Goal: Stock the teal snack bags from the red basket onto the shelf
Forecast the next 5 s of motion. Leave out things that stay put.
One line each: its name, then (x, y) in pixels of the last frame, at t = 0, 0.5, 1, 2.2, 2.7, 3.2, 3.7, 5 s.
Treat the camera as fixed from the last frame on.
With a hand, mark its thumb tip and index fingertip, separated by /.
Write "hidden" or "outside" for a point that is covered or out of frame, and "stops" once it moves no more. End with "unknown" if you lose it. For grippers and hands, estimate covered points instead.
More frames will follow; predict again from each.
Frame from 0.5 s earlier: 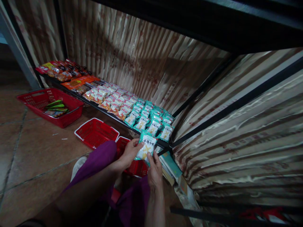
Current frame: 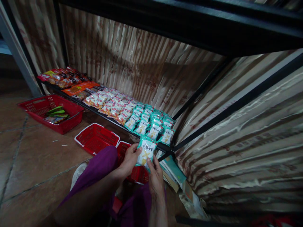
teal snack bag: (146, 152) (150, 152) (149, 150) (148, 151) (149, 150) (149, 148) (142, 146) (149, 162)
left hand: (145, 147)/(143, 145) (145, 148)/(144, 146) (147, 154)/(144, 148) (144, 153)/(142, 149) (144, 152)/(140, 145) (144, 150)/(143, 145) (142, 148)/(143, 142) (146, 165)/(149, 158)

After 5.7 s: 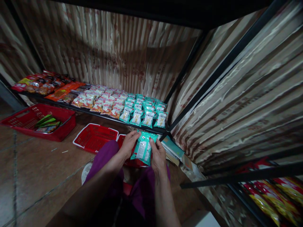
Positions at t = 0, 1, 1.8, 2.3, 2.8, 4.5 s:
teal snack bag: (144, 148) (146, 147) (141, 139) (141, 138) (141, 136) (141, 136)
left hand: (141, 133)/(141, 136) (147, 141)/(147, 140) (139, 133)/(140, 135) (140, 131)/(139, 135) (139, 129)/(138, 133) (140, 135)/(139, 132)
right hand: (151, 140)/(150, 138) (153, 139)/(152, 138) (146, 142)/(145, 137) (148, 141)/(147, 137) (141, 146)/(147, 135) (142, 146)/(149, 135)

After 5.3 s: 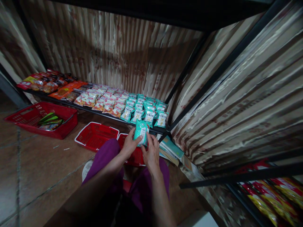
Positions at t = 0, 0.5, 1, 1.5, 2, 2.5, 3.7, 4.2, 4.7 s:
teal snack bag: (141, 132) (147, 133) (152, 135) (147, 137) (143, 139) (148, 138) (148, 140) stops
left hand: (142, 136)/(138, 128) (142, 137)/(144, 130) (144, 138)/(145, 133) (140, 130)/(141, 130) (141, 125)/(139, 127) (144, 135)/(143, 132) (144, 140)/(142, 137) (145, 143)/(142, 138) (144, 143)/(142, 138)
right hand: (144, 145)/(147, 132) (148, 141)/(149, 133) (148, 142)/(153, 135) (149, 142)/(150, 136) (145, 144)/(146, 137) (151, 142)/(150, 138) (152, 138)/(150, 137) stops

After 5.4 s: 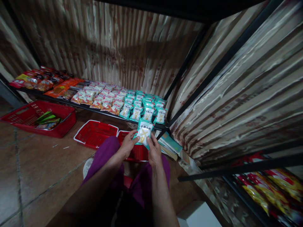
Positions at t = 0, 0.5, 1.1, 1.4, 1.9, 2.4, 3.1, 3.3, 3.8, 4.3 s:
teal snack bag: (143, 134) (142, 134) (143, 136) (145, 136) (142, 135) (143, 139) (143, 142) (142, 144) (143, 143) (144, 135)
left hand: (141, 137)/(139, 131) (140, 138)/(138, 133) (143, 139)/(139, 134) (145, 138)/(139, 131) (142, 129)/(141, 128) (144, 135)/(142, 130) (143, 136)/(141, 135) (142, 135)/(140, 137) (144, 135)/(142, 135) (145, 127)/(143, 128)
right hand: (147, 138)/(150, 132) (144, 141)/(147, 134) (145, 142)/(147, 134) (146, 142)/(149, 135) (145, 143)/(148, 135) (151, 136)/(150, 133) (150, 137)/(150, 135) (149, 138)/(150, 137) (149, 138)/(150, 137) (150, 130)/(151, 130)

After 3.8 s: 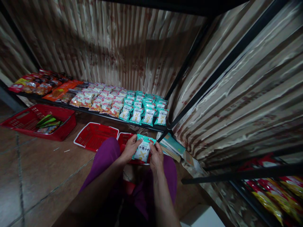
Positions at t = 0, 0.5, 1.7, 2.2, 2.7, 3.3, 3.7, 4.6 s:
teal snack bag: (143, 149) (145, 139) (150, 125) (152, 126) (149, 126) (151, 125) stops
left hand: (144, 140)/(142, 140) (145, 131)/(143, 132) (150, 123)/(148, 118) (152, 129)/(149, 122) unknown
right hand: (150, 143)/(151, 141) (151, 134)/(152, 134) (155, 121)/(155, 120) (157, 120)/(157, 120) (154, 120)/(154, 120) (157, 119)/(156, 119) (157, 118)/(156, 119) (159, 119)/(158, 121)

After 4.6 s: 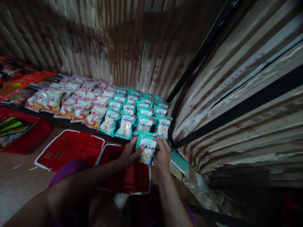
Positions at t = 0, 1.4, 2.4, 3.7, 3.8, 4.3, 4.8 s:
teal snack bag: (146, 148) (145, 141) (154, 137) (156, 134) (158, 134) (161, 134) (154, 136)
left hand: (143, 147)/(143, 141) (141, 141)/(142, 138) (147, 146)/(144, 136) (151, 145)/(147, 132) (152, 145)/(148, 132) (155, 143)/(151, 133) (149, 138)/(144, 136)
right hand: (157, 137)/(156, 139) (152, 141)/(155, 134) (157, 142)/(163, 132) (157, 143)/(163, 132) (158, 143)/(164, 133) (161, 144)/(167, 134) (158, 146)/(162, 135)

